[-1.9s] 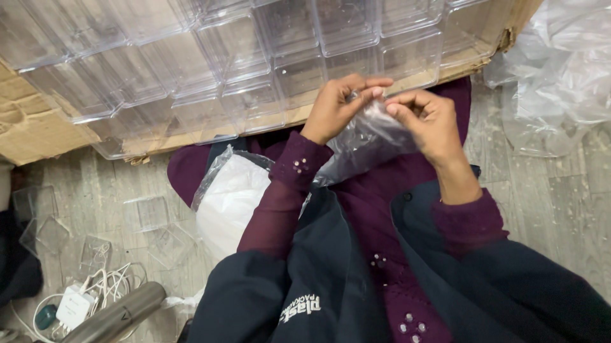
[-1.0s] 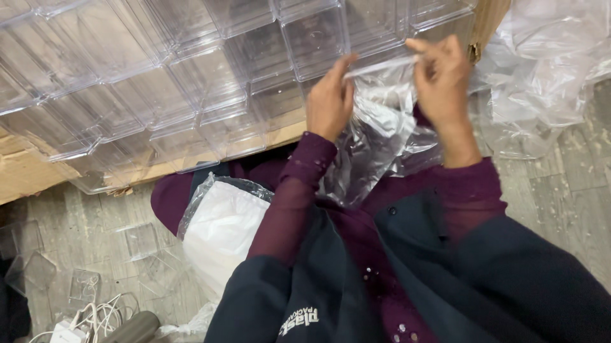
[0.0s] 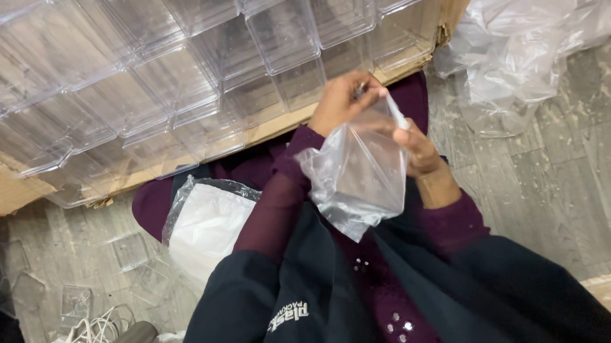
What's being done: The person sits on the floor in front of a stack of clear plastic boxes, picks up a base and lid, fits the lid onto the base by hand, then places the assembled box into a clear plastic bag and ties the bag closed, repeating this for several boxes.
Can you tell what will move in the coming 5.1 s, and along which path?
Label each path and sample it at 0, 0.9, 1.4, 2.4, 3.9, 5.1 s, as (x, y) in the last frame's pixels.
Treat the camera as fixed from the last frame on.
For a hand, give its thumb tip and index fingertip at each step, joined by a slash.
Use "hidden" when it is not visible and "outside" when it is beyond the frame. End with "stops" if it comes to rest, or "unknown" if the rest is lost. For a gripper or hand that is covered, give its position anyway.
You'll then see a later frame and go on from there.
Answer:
clear plastic bag: hidden (345, 149) (372, 147) (408, 99) hidden hidden
clear plastic box base: hidden hidden hidden hidden (402, 85) (243, 136)
clear plastic lid: hidden hidden hidden hidden (334, 183) (330, 128)
left hand: (380, 90)/(379, 87) (347, 59)/(345, 58) (354, 76)/(360, 90) (372, 58)/(367, 33) (374, 104)/(384, 90) (245, 156)/(198, 99)
right hand: (402, 133)/(364, 129) (345, 125)/(350, 91) (408, 77)/(397, 84) (452, 51)/(447, 36) (455, 47)/(466, 30) (348, 106)/(341, 98)

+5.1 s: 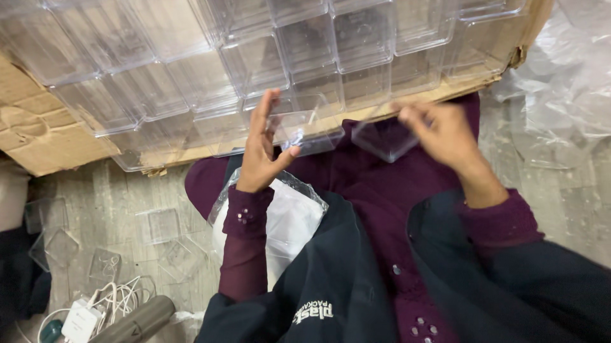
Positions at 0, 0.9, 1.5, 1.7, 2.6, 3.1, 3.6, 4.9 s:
clear plastic box base: (304, 129) (320, 133) (326, 136) (335, 102) hidden hidden hidden hidden
clear plastic lid: (385, 133) (343, 129) (345, 133) (349, 103) hidden hidden hidden hidden
clear plastic lid: (159, 226) (159, 226) (159, 226) (159, 226) (162, 221) (183, 208) (228, 149) hidden
left hand: (302, 148)/(267, 88) (332, 172)/(310, 85) (338, 169)/(325, 92) (322, 130)/(294, 79) (181, 209)/(143, 213) (207, 197)/(162, 191) (208, 194)/(193, 130) (345, 106)/(331, 70)
right hand: (404, 115)/(397, 107) (342, 176)/(333, 86) (344, 174)/(337, 92) (335, 136)/(353, 73) (351, 126)/(347, 106) (365, 114)/(367, 94) (332, 141)/(331, 109) (381, 96)/(397, 67)

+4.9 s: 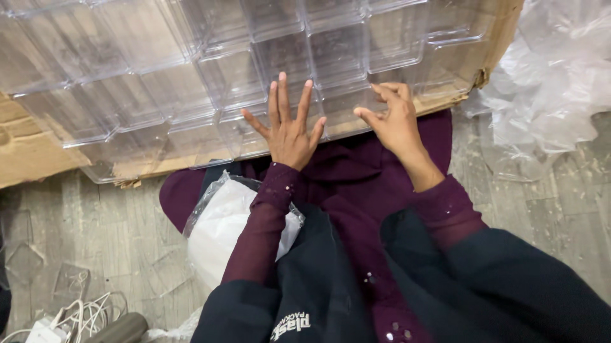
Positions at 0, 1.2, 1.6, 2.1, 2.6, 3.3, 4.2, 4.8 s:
clear packet of white plastic bags: (224, 224) (240, 238) (235, 241) (192, 289) stops
bunch of thin white plastic bags: hidden hidden hidden (269, 209) (282, 122) (260, 208) (279, 201) (287, 208)
left hand: (324, 118)/(310, 84) (112, 248)/(123, 236) (130, 211)/(123, 198) (253, 189)/(252, 182) (173, 154)/(241, 156) (241, 162)/(249, 153) (255, 139)/(258, 139) (263, 134)/(277, 136)
right hand: (358, 109)/(373, 82) (279, 186)/(273, 183) (266, 214)/(269, 202) (282, 178)/(281, 177) (327, 137)/(333, 129) (265, 160)/(270, 156) (282, 142)/(282, 135) (292, 127)/(287, 130)

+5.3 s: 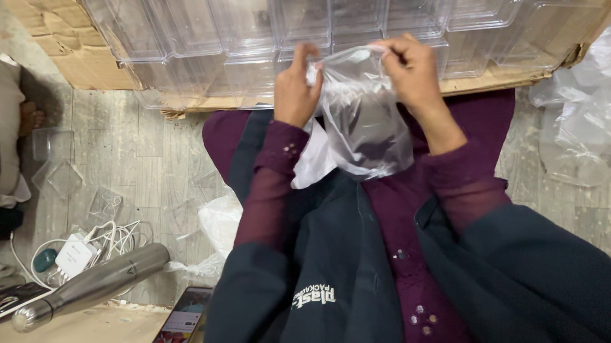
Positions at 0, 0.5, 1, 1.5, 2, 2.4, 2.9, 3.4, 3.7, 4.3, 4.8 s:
bunch of thin white plastic bags: (313, 160) (323, 166) (308, 155) (330, 161) (336, 154) (339, 150) (337, 162) (352, 148) (353, 159) (359, 173) (365, 140)
clear plastic bag: (365, 114) (363, 114) (332, 92) (528, 69) hidden hidden hidden hidden hidden hidden hidden
clear plastic box: hidden (365, 93) (328, 88) (528, 72) hidden hidden hidden hidden hidden hidden hidden
clear plastic bag: hidden hidden hidden hidden hidden hidden (380, 111) (404, 108) (403, 118) (403, 146) outside
clear plastic box: hidden hidden hidden hidden hidden hidden hidden hidden (413, 92) (409, 151) hidden
left hand: (319, 69)/(312, 56) (332, 76)/(338, 67) (287, 56)/(284, 54) (348, 93)/(353, 89) (342, 88)/(355, 88) (350, 87)/(357, 85) (345, 69)/(349, 81) (382, 46)/(368, 41) (381, 72)/(382, 63) (407, 69)/(404, 66) (375, 76)/(388, 86)
right hand: (384, 57)/(375, 45) (402, 81)/(396, 68) (343, 45)/(332, 52) (590, 75)/(578, 52) outside (369, 98)/(367, 95) (467, 84)/(454, 95) (451, 45)/(453, 30) (453, 70)/(456, 67) (441, 107)/(420, 111) outside

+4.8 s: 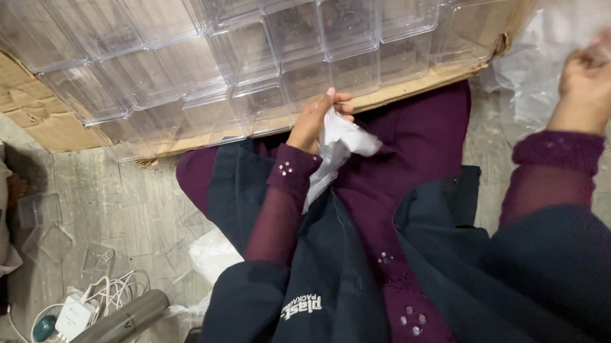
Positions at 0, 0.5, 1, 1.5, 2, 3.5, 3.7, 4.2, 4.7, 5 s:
bunch of thin white plastic bags: (336, 152) (340, 142) (344, 141) (310, 111) (344, 117) (240, 202) (262, 185) (273, 179) (274, 195) (268, 204)
clear plastic bag: hidden hidden (364, 113) (440, 80) (466, 89) (548, 7) hidden hidden hidden hidden
left hand: (331, 92)/(347, 98) (323, 75)/(350, 87) (352, 91)/(349, 94) (433, 45)/(411, 46) (447, 38)/(447, 28) (209, 131)/(228, 131) (209, 121)/(236, 119) (247, 129)/(249, 127) (246, 127)/(257, 137) (226, 133)/(237, 144)
right hand: (608, 14)/(592, 15) (373, 104)/(375, 78) (378, 94)/(373, 89) (519, 49)/(513, 51) (518, 60)/(514, 51) outside (389, 59)/(377, 54) (281, 127)/(282, 124) (267, 130)/(266, 127) (277, 124)/(281, 137)

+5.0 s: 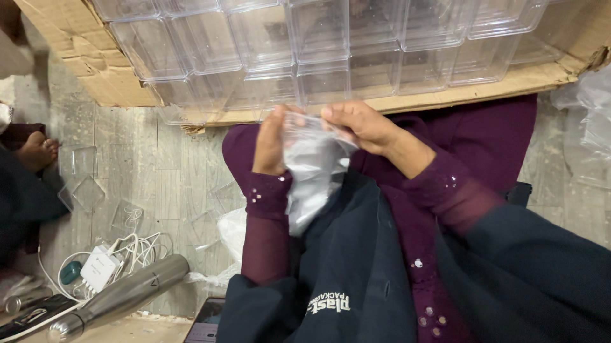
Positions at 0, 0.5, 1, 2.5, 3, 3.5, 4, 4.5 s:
bunch of thin white plastic bags: (307, 191) (304, 184) (320, 187) (323, 167) (324, 180) (295, 186) (323, 196) (332, 193)
clear plastic bag: (317, 152) (332, 127) (355, 136) hidden hidden hidden hidden hidden
clear plastic box: hidden (322, 82) (353, 122) (558, 124) stops
clear plastic bag: hidden hidden hidden hidden (327, 133) (306, 133) (350, 139) (365, 152)
clear plastic box: hidden hidden hidden hidden hidden hidden (345, 113) (369, 160)
left hand: (277, 111)/(285, 124) (296, 92)/(296, 68) (323, 104)/(324, 104) (301, 95)/(323, 101) (314, 109)/(313, 114) (260, 108)/(249, 105) (312, 106)/(313, 103) (349, 81)/(345, 79)
right hand: (329, 110)/(329, 123) (357, 76)/(341, 61) (382, 94)/(379, 89) (340, 122)/(339, 101) (340, 108)/(332, 102) (316, 81)/(305, 76) (374, 91)/(371, 85) (382, 113)/(363, 116)

